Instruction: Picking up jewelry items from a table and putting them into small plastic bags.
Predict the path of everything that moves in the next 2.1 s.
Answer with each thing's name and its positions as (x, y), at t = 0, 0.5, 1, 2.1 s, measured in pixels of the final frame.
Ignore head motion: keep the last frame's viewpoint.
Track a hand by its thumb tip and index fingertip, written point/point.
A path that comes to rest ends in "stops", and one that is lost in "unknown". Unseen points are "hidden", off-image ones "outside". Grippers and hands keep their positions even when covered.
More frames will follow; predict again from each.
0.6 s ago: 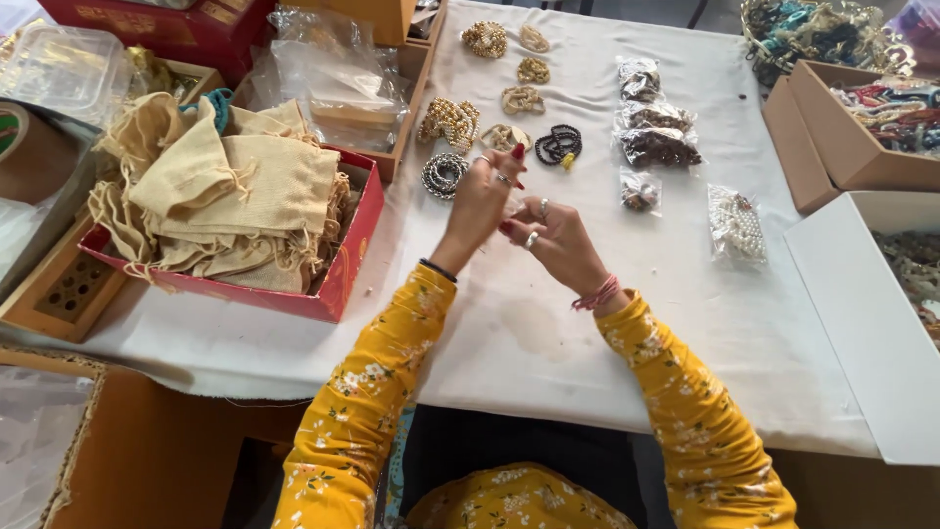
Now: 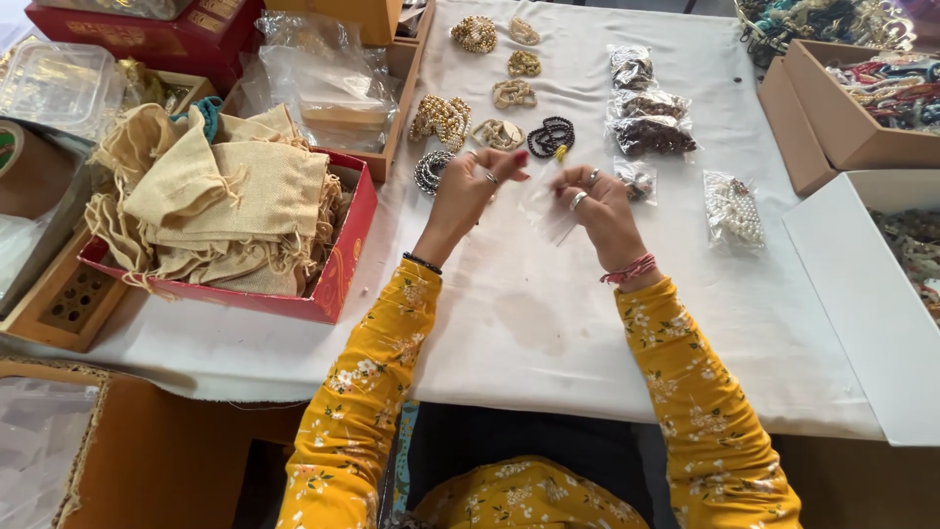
small clear plastic bag: (548, 206) (526, 172) (545, 195) (544, 215)
left hand: (522, 156)/(518, 169) (485, 148)/(499, 141) (540, 179)/(514, 169) (539, 201)/(529, 206)
right hand: (571, 188)/(560, 183) (573, 185)/(568, 172) (563, 188)/(573, 162) (551, 205)/(554, 198)

